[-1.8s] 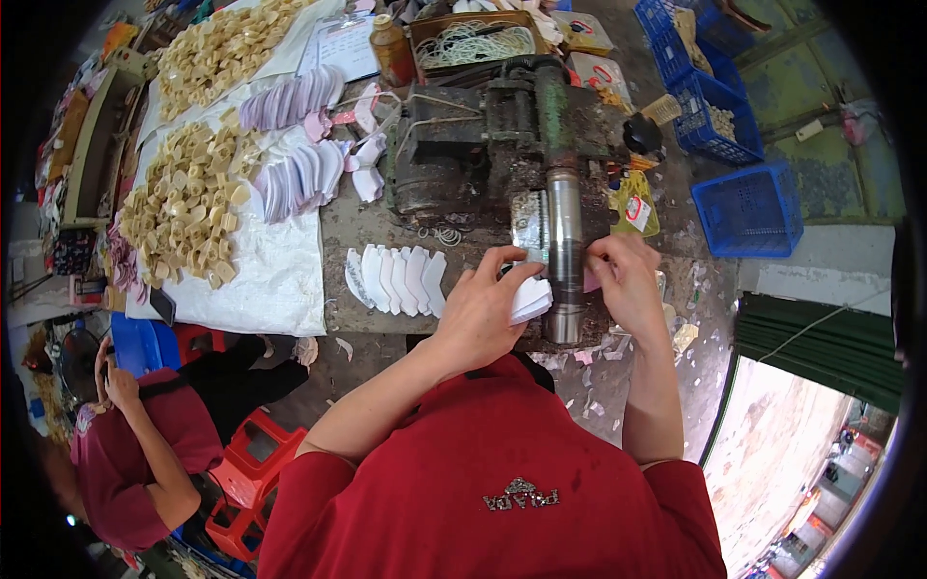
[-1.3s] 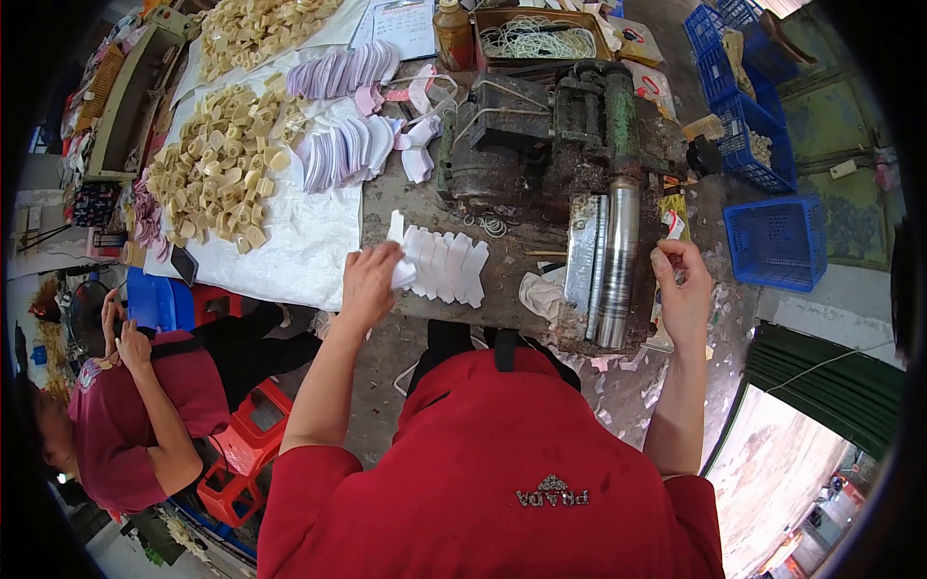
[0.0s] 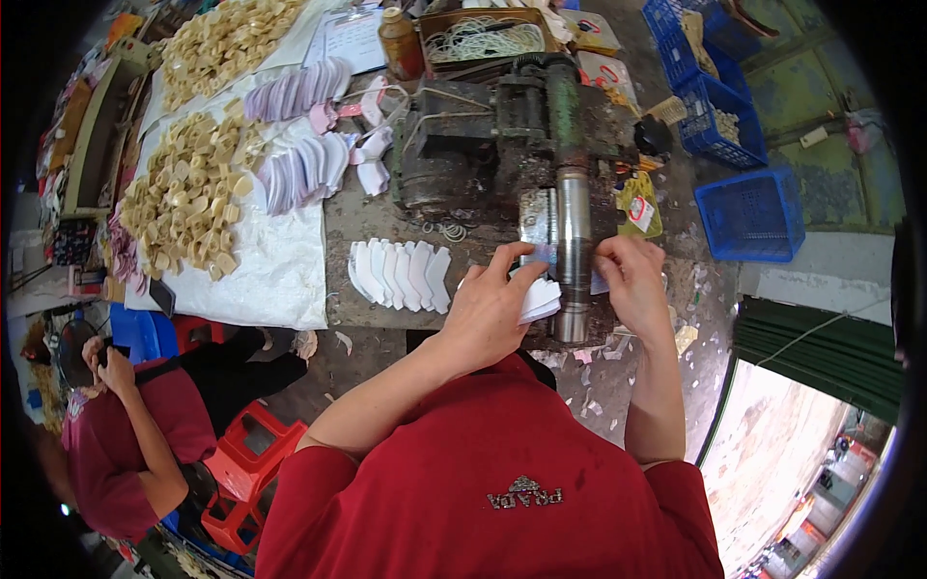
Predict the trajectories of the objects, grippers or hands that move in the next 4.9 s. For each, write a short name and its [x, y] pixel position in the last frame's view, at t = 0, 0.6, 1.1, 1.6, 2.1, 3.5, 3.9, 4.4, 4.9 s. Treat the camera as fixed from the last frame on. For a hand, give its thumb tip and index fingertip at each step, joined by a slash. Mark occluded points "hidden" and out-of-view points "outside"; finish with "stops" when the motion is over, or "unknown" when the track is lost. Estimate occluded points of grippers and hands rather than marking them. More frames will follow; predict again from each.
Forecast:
stack of curved white and lilac fabric pieces: [539, 300] [363, 301] [429, 280] [459, 263] [453, 278] [490, 280] [496, 289] [347, 301] [433, 273]
curved glitter fabric piece with white back: [547, 258] [351, 261] hidden hidden hidden hidden hidden hidden hidden
curved glitter fabric piece with white back: hidden hidden [475, 284] [623, 246] [507, 271] hidden hidden hidden hidden
curved glitter fabric piece with white back: hidden hidden hidden hidden hidden [617, 257] [536, 279] [335, 267] hidden
left hand: [518, 313]/[541, 268] [340, 308]/[356, 285] [463, 295]/[452, 220] [484, 284]/[481, 238] [458, 296]/[462, 261] [499, 294]/[509, 249] [491, 306]/[498, 268] [328, 309]/[341, 288] [470, 289]/[458, 220]
right hand: [603, 258]/[606, 258] [627, 236]/[629, 233] [480, 291]/[485, 269] [636, 251]/[639, 247] [622, 248]/[626, 243] [632, 259]/[634, 257] [618, 257]/[623, 247] [618, 246]/[619, 242] [481, 284]/[482, 261]

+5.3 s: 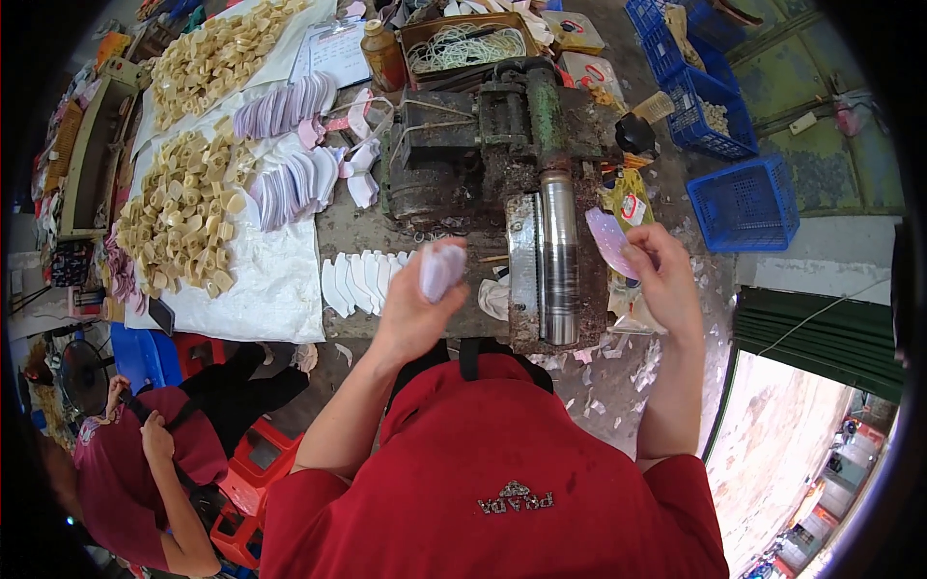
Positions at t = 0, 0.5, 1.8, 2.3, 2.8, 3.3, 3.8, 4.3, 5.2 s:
stack of curved white and lilac fabric pieces: [442, 269] [489, 289] [433, 264] [522, 292] [363, 311] [484, 277] [490, 285] [458, 280] [432, 291]
curved glitter fabric piece with white back: [610, 240] [526, 279] hidden hidden hidden hidden hidden hidden hidden
curved glitter fabric piece with white back: hidden hidden [591, 244] [417, 265] [331, 279] hidden hidden hidden hidden
curved glitter fabric piece with white back: hidden hidden hidden hidden hidden hidden [614, 254] [503, 276] hidden
left hand: [469, 287]/[460, 244] [485, 309]/[488, 265] [469, 279]/[455, 233] [512, 314]/[523, 273] [344, 320]/[355, 300] [517, 302]/[514, 254] [492, 303]/[501, 257] [454, 299]/[458, 261] [470, 305]/[477, 256]
right hand: [624, 254]/[626, 250] [612, 252]/[617, 240] [596, 258]/[605, 255] [614, 255]/[619, 247] [624, 234]/[626, 226] [515, 287]/[515, 267] [627, 255]/[629, 254] [611, 250]/[616, 239] [480, 296]/[481, 274]

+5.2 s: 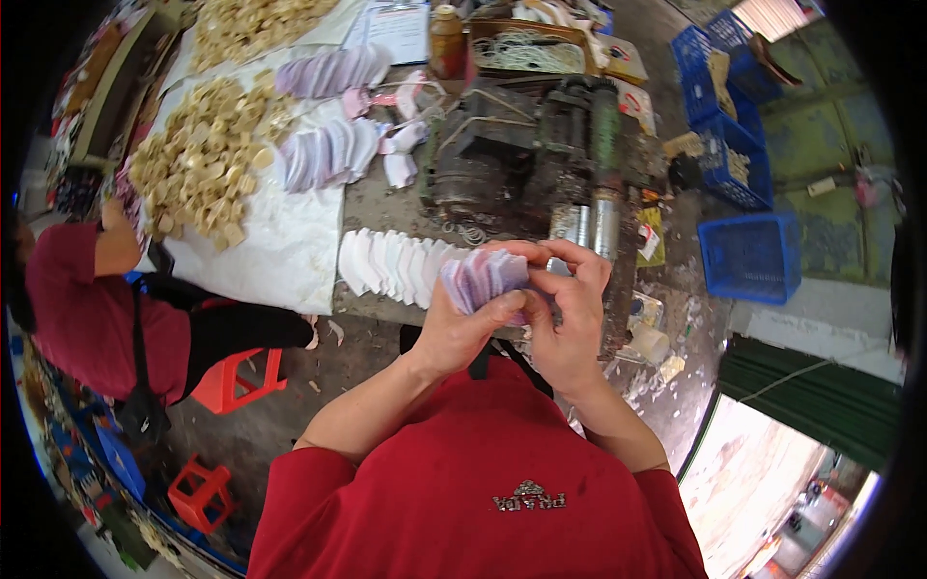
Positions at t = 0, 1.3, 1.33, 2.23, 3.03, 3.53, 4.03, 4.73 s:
stack of curved white and lilac fabric pieces: [481, 279] [386, 294] [388, 289] [535, 295] [408, 295] [487, 274] [543, 300] [388, 278]
curved glitter fabric piece with white back: [513, 272] [364, 254] [366, 250] hidden hidden hidden hidden hidden
curved glitter fabric piece with white back: hidden hidden hidden [623, 281] [372, 252] hidden hidden hidden
curved glitter fabric piece with white back: hidden hidden hidden hidden hidden [514, 266] [629, 283] [376, 233]
left hand: [520, 299]/[528, 253] [367, 302]/[381, 282] [369, 303]/[383, 282] [529, 306]/[549, 265] [385, 306]/[399, 287] [524, 290]/[532, 249] [537, 307]/[554, 264] [375, 276]/[385, 256]
right hand: [520, 293]/[528, 272] [637, 272]/[640, 265] [639, 271]/[641, 265] [640, 284]/[644, 283] [649, 256]/[652, 251] [522, 289]/[532, 277] [644, 283]/[646, 283] [634, 265]/[638, 257]

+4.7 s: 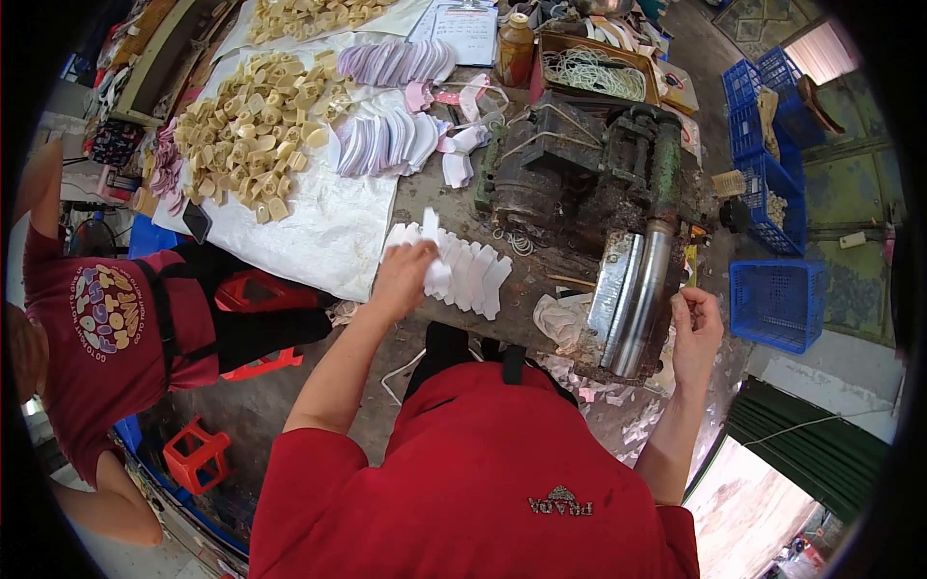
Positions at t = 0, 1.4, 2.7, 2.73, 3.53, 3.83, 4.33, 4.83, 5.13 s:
stack of curved white and lilac fabric pieces: [436, 275] [555, 314] [524, 296] [530, 294] [598, 333] [494, 271] [469, 264] [556, 288] [568, 310]
curved glitter fabric piece with white back: hidden hidden [552, 302] [554, 296] [611, 296] [531, 271] hidden hidden hidden
curved glitter fabric piece with white back: hidden hidden hidden hidden hidden hidden hidden [594, 292] [662, 318]
left hand: [423, 271]/[436, 254] [560, 330]/[583, 291] [558, 313]/[568, 276] [563, 311]/[574, 276] [580, 339]/[607, 307] [493, 288]/[507, 260] [491, 288]/[498, 257] [594, 298]/[591, 269] [572, 323]/[583, 291]
right hand: [676, 301]/[681, 294] [685, 316]/[684, 316] [560, 318]/[572, 297] [559, 317]/[572, 297] [656, 314]/[658, 310] [675, 308]/[684, 297] [653, 307]/[661, 295] [608, 306]/[620, 303] [676, 318]/[675, 317]

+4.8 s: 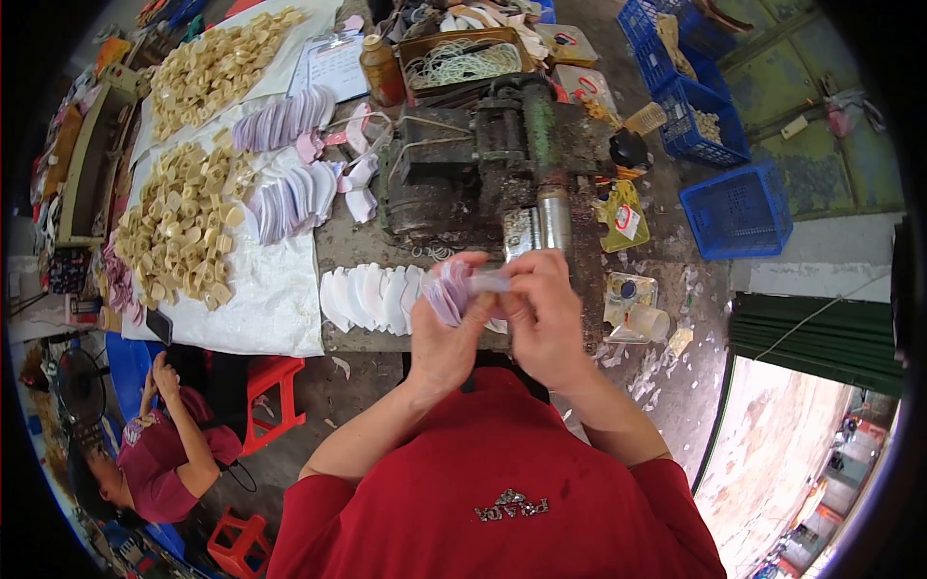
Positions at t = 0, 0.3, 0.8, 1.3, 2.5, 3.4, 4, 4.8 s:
stack of curved white and lilac fabric pieces: [449, 292] [484, 305] [398, 291] [393, 293] [418, 290] [454, 297] [529, 316] [429, 306]
curved glitter fabric piece with white back: [488, 282] [591, 277] [429, 273] hidden hidden hidden hidden hidden
curved glitter fabric piece with white back: hidden hidden hidden hidden hidden [472, 289] [579, 286] hidden
left hand: [489, 289]/[481, 260] [493, 316]/[493, 281] [406, 303]/[406, 277] [424, 302]/[425, 268] [432, 304]/[428, 274] [492, 305]/[491, 269] [517, 330]/[524, 290] [443, 324]/[448, 296]
right hand: [510, 290]/[519, 284] [606, 270]/[604, 270] [596, 262]/[599, 252] [522, 299]/[523, 283] [611, 251]/[617, 248] [490, 305]/[497, 295] [592, 272]/[595, 268] [585, 269]/[590, 259]

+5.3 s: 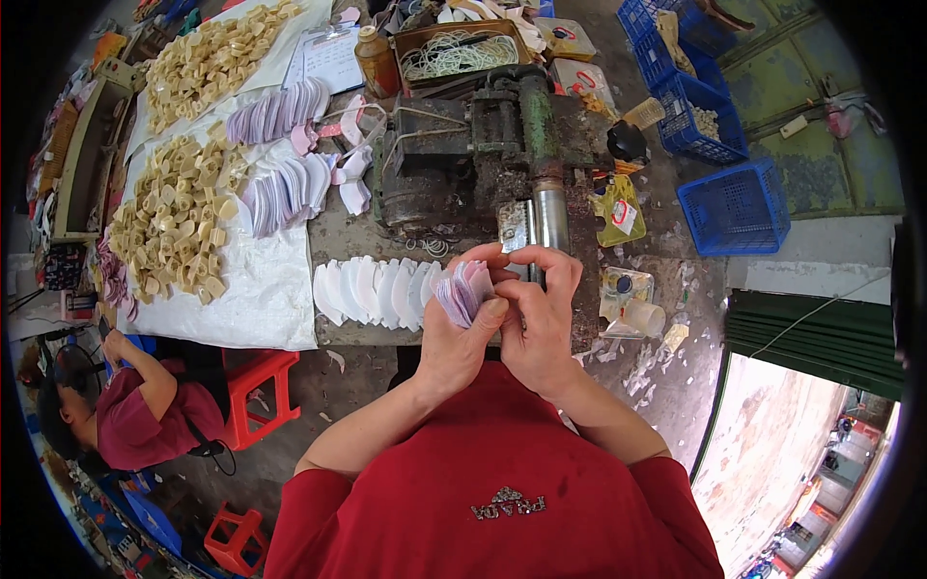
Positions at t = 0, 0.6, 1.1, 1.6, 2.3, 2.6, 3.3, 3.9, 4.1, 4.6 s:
stack of curved white and lilac fabric pieces: [463, 291] [462, 296] [462, 295] [519, 317] [466, 325] [451, 310] [392, 282] [455, 291] [425, 274] [461, 298]
curved glitter fabric piece with white back: hidden [480, 280] [508, 279] [518, 272] [499, 281] [484, 282] hidden hidden hidden hidden
curved glitter fabric piece with white back: hidden hidden hidden hidden hidden hidden hidden [478, 281] [583, 256] [504, 282]
left hand: [502, 299]/[492, 249] [494, 304]/[505, 267] [506, 301]/[497, 276] [509, 330]/[517, 286] [481, 333]/[491, 302] [471, 327]/[477, 298] [421, 297]/[428, 276] [486, 302]/[485, 266] [453, 288]/[449, 258] [458, 315]/[469, 276]
right hand: [493, 301]/[497, 287] [496, 306]/[498, 287] [523, 302]/[534, 289] [578, 276]/[576, 267] [585, 262]/[592, 249] [590, 263]/[596, 250] [565, 282]/[570, 267] [510, 298]/[512, 294] [604, 263]/[600, 259] [592, 255]/[596, 249]

